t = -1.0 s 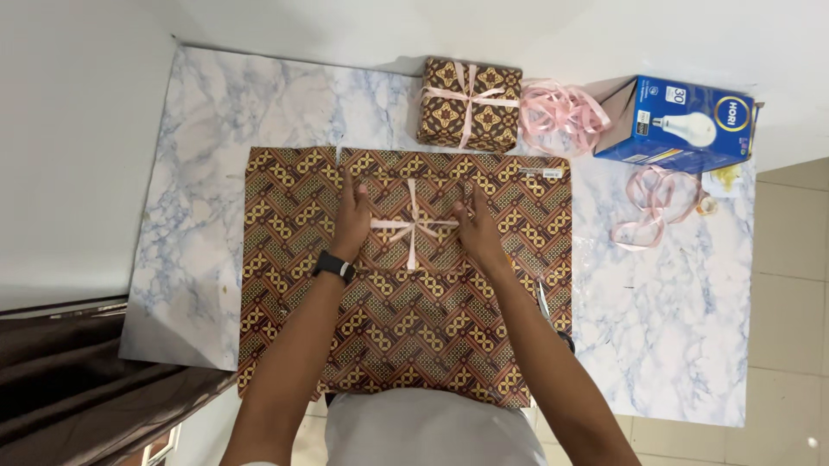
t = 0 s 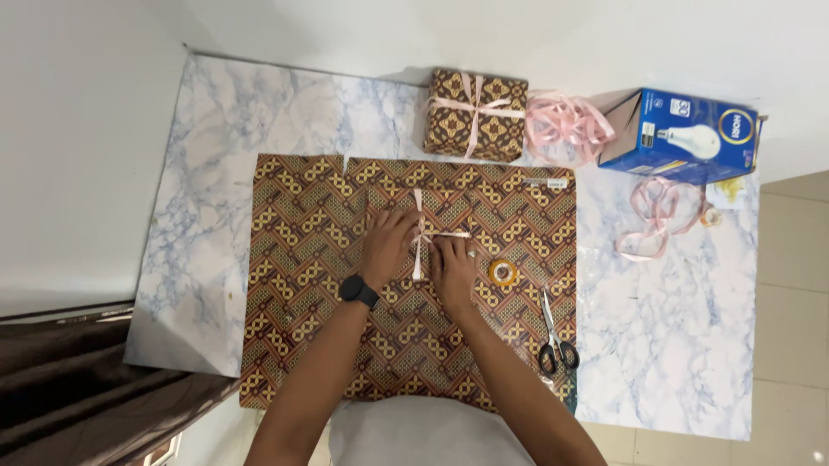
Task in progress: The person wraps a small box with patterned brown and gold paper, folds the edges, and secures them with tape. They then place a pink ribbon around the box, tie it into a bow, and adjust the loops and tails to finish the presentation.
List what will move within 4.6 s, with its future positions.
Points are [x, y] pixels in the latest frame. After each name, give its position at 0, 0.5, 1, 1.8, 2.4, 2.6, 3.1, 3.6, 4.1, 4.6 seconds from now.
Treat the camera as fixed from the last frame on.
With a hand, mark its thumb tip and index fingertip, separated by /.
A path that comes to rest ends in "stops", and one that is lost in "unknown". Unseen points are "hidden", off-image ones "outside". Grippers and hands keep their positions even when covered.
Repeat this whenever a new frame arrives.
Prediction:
left hand: [416, 229]/[419, 214] [422, 223]/[417, 221] [421, 246]/[407, 225] [409, 245]/[402, 245] [408, 245]/[402, 242] [406, 247]/[402, 239] [400, 243]/[398, 228] [384, 250]/[357, 225] [382, 246]/[360, 224] [378, 246]/[361, 226]
right hand: [433, 247]/[436, 242] [435, 250]/[434, 240] [435, 247]/[436, 240] [436, 249]/[438, 245] [435, 249]/[438, 247] [436, 250]/[438, 249] [436, 254]/[436, 250] [470, 241]/[475, 228] [494, 213]/[492, 217] [509, 138]/[529, 158]

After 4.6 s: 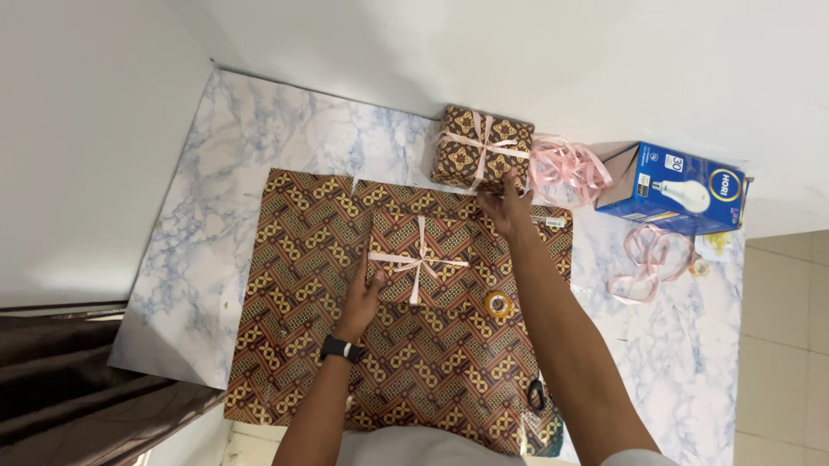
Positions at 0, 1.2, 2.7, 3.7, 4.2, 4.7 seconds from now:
gift box in brown zigzag paper with pink ribbon: [420, 260] [420, 261] [424, 261] [457, 158] [461, 150] [461, 150]
gift box in brown and gold floral paper with pink ribbon: [483, 149] [536, 197] [406, 352] stops
left hand: [381, 272]/[365, 250] [385, 273]/[364, 248] [337, 319]/[347, 308] [415, 186]/[406, 172] [418, 245]/[408, 215] [427, 266]/[414, 230]
right hand: [514, 174]/[531, 195] [558, 242]/[547, 233] [492, 338]/[481, 339] [490, 210]/[504, 196] [470, 266]/[486, 243] [470, 278]/[484, 256]

